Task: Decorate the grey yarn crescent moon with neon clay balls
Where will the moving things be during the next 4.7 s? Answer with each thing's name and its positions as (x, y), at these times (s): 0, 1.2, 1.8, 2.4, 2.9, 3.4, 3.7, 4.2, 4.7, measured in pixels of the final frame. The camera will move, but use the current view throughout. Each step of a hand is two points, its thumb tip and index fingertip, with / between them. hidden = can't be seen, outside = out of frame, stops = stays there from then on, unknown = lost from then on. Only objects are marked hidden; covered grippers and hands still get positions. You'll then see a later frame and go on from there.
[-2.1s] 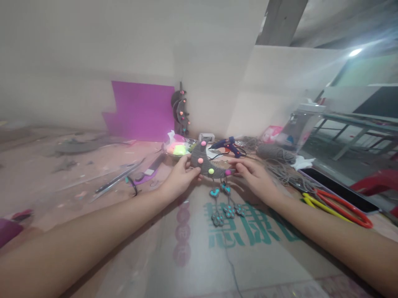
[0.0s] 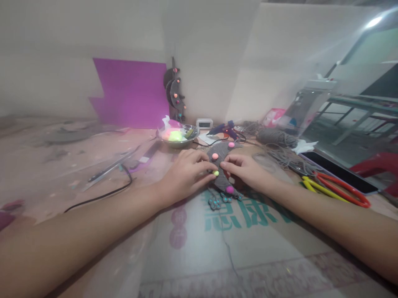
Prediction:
grey yarn crescent moon with neon balls and teal charms: (215, 165) (213, 183) (211, 193) (209, 178) stops
small pink-handled thread snips: hidden (232, 157) (232, 157) (232, 157) (229, 156) (227, 157) (223, 159) stops
left hand: (215, 175)/(217, 171) (208, 161)/(213, 153) (206, 156)/(209, 154) (206, 156)/(202, 165) stops
right hand: (218, 164)/(226, 173) (217, 181)/(226, 186) (216, 189)/(225, 192) (233, 149)/(235, 152) (232, 156)/(223, 153) (231, 158)/(220, 150) (229, 162)/(219, 155) (226, 164)/(217, 158) (228, 163)/(219, 160)

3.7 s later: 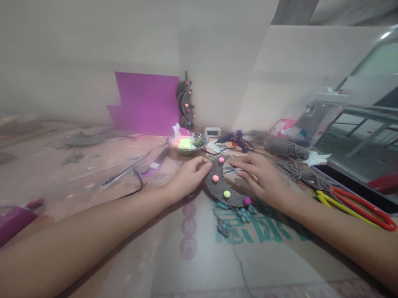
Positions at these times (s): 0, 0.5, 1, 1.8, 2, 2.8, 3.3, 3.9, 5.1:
small pink-handled thread snips: (236, 171) (235, 173) (235, 173) (245, 164) (245, 168) (247, 160) (244, 167) stops
left hand: (213, 164)/(211, 171) (214, 164)/(212, 171) (213, 165)/(212, 171) (213, 165)/(211, 172) (213, 163)/(210, 171) (214, 163)/(209, 171) (221, 165)/(211, 173) (220, 166)/(212, 177) (218, 165)/(211, 176)
right hand: (239, 172)/(228, 164) (236, 174)/(227, 168) (238, 174)/(228, 170) (245, 165)/(238, 160) (247, 162)/(237, 161) (248, 158)/(241, 164) (241, 170)/(233, 157) (238, 172)/(231, 162) (240, 170)/(233, 158)

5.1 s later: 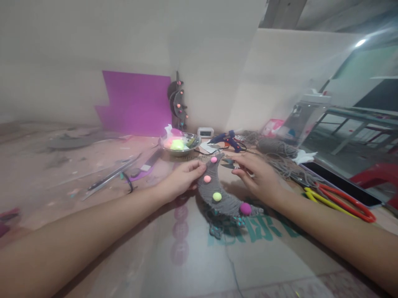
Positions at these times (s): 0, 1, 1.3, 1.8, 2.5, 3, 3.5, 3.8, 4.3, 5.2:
grey yarn crescent moon with neon balls and teal charms: (211, 189) (201, 195) (198, 198) (200, 193) (207, 194) (208, 194) (207, 192) (208, 192) (213, 186) (215, 183)
right hand: (232, 170)/(225, 158) (227, 175)/(221, 166) (228, 174)/(220, 166) (230, 172)/(222, 165) (229, 174)/(222, 163) (228, 174)/(221, 165) (230, 172)/(225, 161) (232, 169)/(227, 160) (233, 160)/(226, 154) (227, 167)/(219, 179)

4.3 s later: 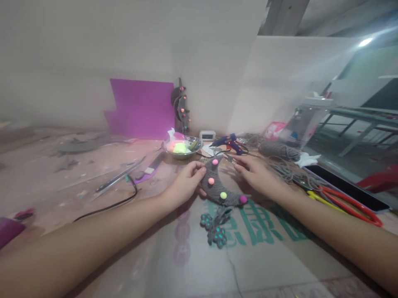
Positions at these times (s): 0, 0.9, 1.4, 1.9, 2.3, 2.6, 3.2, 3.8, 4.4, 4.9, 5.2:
grey yarn crescent moon with neon balls and teal charms: (215, 189) (217, 186) (219, 190) (217, 205) (217, 206) (220, 194) (211, 170) (188, 97) (193, 94) (184, 101) (185, 89)
left hand: (207, 169)/(208, 170) (210, 170)/(206, 171) (212, 172)/(207, 172) (218, 174)/(216, 181) (217, 176)/(214, 184) (214, 170)/(213, 181) (205, 152)/(204, 161) (160, 110)/(164, 111) (192, 154)/(197, 157) (192, 166)/(199, 166) (192, 167)/(198, 167)
right hand: (234, 163)/(228, 157) (228, 170)/(221, 182) (224, 178)/(219, 180) (216, 189)/(222, 197) (216, 193)/(220, 199) (219, 180)/(222, 187) (224, 123)/(215, 131) (198, 37)/(199, 44) (195, 58)/(197, 61) (181, 65)/(184, 67) (178, 53)/(181, 57)

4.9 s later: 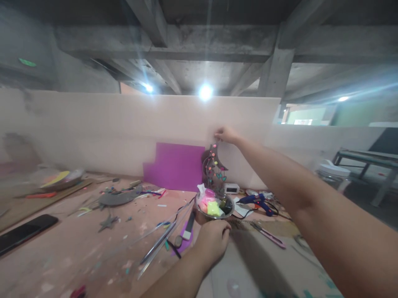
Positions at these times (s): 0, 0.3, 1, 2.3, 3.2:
grey yarn crescent moon with neon balls and teal charms: (213, 160) (216, 154) (224, 160) (212, 163) (211, 162)
right hand: (212, 136)/(213, 135) (213, 131)/(216, 134) (224, 128)/(227, 132) (214, 138)/(215, 137) (212, 142)/(214, 140)

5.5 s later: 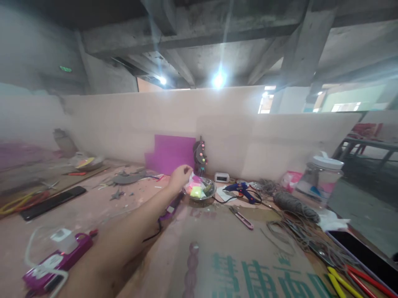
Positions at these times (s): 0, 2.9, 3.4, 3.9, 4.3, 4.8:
purple sheet with a cut-out corner: (173, 156) (180, 157) (165, 90) (258, 184) (252, 242) (286, 220)
left hand: (194, 171)/(192, 171) (160, 153)/(157, 151) (119, 119)/(121, 121) (203, 187)/(206, 184) (208, 235)/(209, 236) (200, 234)/(201, 231)

